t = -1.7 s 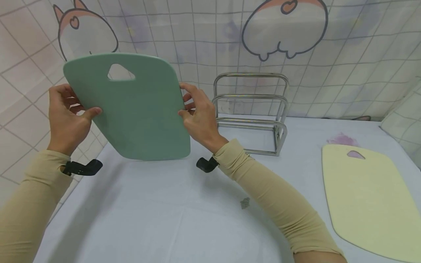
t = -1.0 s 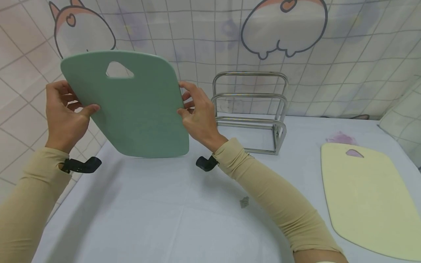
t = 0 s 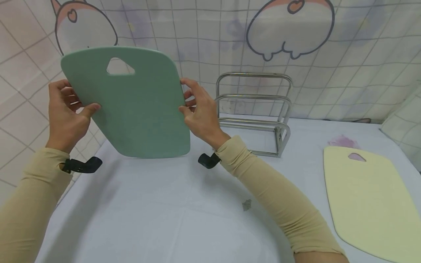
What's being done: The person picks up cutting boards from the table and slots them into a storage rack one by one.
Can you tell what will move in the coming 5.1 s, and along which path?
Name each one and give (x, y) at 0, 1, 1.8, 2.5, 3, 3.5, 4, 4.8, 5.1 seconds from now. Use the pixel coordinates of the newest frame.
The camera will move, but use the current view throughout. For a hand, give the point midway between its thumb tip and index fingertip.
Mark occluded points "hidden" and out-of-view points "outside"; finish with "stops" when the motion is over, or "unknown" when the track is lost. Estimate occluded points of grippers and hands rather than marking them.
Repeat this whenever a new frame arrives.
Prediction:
green cutting board: (134, 103) (133, 103) (135, 102) (134, 102) (132, 102) (130, 101) (130, 97) (129, 94) (130, 94)

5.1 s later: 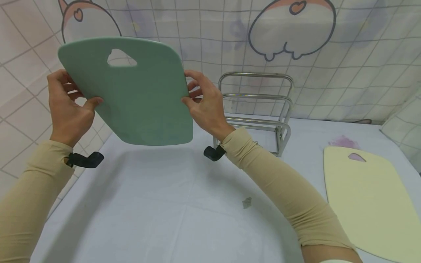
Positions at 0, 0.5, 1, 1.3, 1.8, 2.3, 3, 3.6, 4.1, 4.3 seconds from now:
green cutting board: (134, 92) (136, 90) (137, 87) (137, 86) (138, 83) (138, 79) (138, 74) (139, 70) (142, 68) (142, 66)
left hand: (94, 86) (96, 84) (97, 82) (96, 80) (97, 76) (98, 73) (99, 69) (99, 65) (102, 63) (103, 62)
right hand: (185, 88) (187, 86) (188, 84) (189, 83) (190, 79) (192, 77) (193, 72) (194, 68) (196, 66) (197, 64)

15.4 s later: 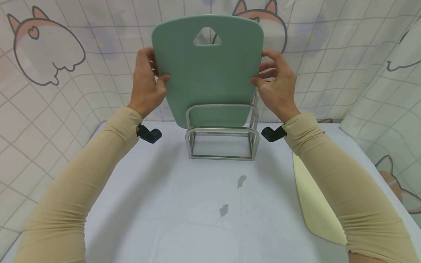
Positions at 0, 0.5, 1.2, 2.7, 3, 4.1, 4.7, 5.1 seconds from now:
green cutting board: (209, 71) (209, 73) (213, 76) (220, 79) stops
left hand: (165, 65) (166, 68) (171, 71) (178, 74) (180, 74) (182, 73) stops
right hand: (253, 69) (254, 71) (256, 73) (263, 76) stops

